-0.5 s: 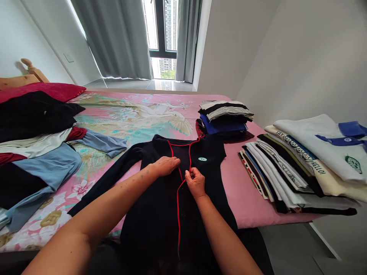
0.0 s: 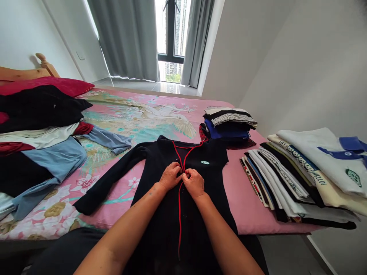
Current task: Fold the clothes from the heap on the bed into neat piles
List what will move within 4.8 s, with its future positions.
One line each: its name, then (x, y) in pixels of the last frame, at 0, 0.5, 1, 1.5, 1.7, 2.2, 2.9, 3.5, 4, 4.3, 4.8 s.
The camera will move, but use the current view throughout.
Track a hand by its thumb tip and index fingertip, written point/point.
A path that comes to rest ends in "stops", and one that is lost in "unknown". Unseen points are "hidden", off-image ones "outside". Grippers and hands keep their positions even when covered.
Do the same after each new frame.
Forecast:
right hand: (185, 173)/(185, 175) (184, 174)/(181, 174) (184, 175)/(181, 175) (182, 176)/(181, 176) (181, 177)/(181, 176) (182, 177)/(181, 176) (183, 176)/(183, 178) (182, 177)/(182, 178) (182, 177)/(182, 179) (183, 174)/(183, 178) (177, 157)/(182, 161)

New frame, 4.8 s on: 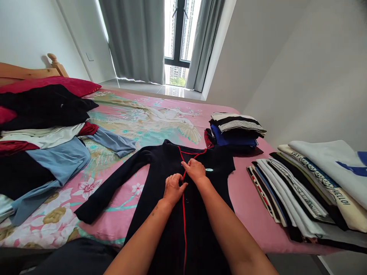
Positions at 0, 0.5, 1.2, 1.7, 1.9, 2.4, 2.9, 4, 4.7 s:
navy cardigan with red trim: (185, 205) (185, 197) (183, 192) (184, 188) (185, 189) (184, 191) (184, 191) (184, 191) (182, 189)
left hand: (185, 184)/(183, 182) (182, 166)/(186, 165) (181, 166)/(182, 164) (183, 165)/(182, 164) (182, 165)/(182, 164) (182, 165)/(183, 160) (181, 166)/(185, 160) (184, 164)/(186, 160) (183, 167)/(186, 165)
right hand: (184, 163)/(188, 167) (190, 169)/(190, 170) (188, 165)/(189, 168) (188, 163)/(184, 164) (187, 165)/(185, 166) (187, 166)/(186, 167) (187, 166)/(187, 168) (187, 163)/(186, 166) (183, 143)/(184, 148)

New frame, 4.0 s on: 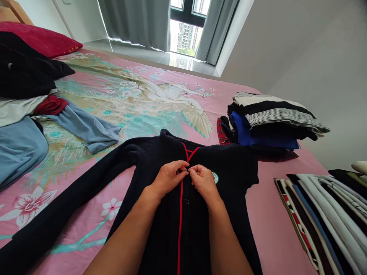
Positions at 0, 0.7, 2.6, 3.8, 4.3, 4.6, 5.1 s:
navy cardigan with red trim: (183, 220) (180, 216) (190, 211) (182, 208) (185, 226) (189, 238) outside
left hand: (186, 172)/(189, 166) (183, 176)/(188, 174) (179, 168)/(184, 161) (179, 167)/(183, 155) (183, 163)/(184, 153) (184, 162)/(185, 155) outside
right hand: (191, 170)/(189, 173) (186, 140)/(187, 145) (224, 136)/(221, 135) (154, 136)/(156, 129) (259, 255)/(263, 236) outside/(262, 270) outside

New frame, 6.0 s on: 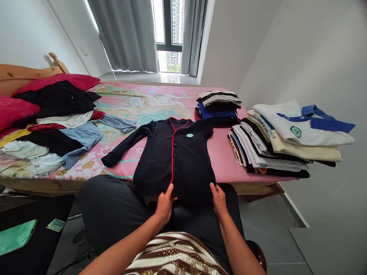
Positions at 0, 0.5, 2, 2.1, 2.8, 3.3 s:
left hand: (173, 185)/(173, 187) (171, 193)/(173, 194) (164, 191)/(165, 192) (169, 193)/(169, 194) (167, 192)/(166, 191) (171, 191)/(170, 188)
right hand: (212, 184)/(208, 184) (211, 187)/(209, 187) (208, 193)/(206, 186) (208, 193)/(207, 186) (210, 190)/(205, 186) (211, 188)/(205, 184)

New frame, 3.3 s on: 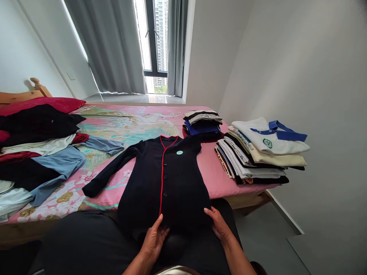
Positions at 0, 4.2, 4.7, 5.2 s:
navy cardigan with red trim: (165, 182) (152, 165) (164, 176) (160, 177)
left hand: (164, 217)/(163, 214) (98, 138)/(111, 139) unknown
right hand: (206, 208)/(200, 204) (199, 95)/(200, 97) (208, 190)/(212, 191) (204, 199)/(203, 197)

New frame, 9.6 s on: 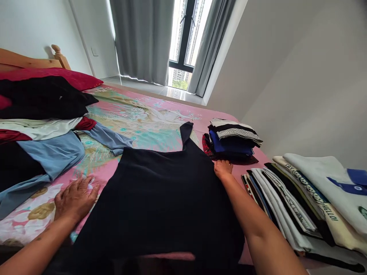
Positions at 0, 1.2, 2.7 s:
navy cardigan with red trim: (166, 200) (167, 202) (159, 206)
right hand: (216, 164)/(218, 164) (212, 163)/(215, 165) (140, 158)/(142, 156)

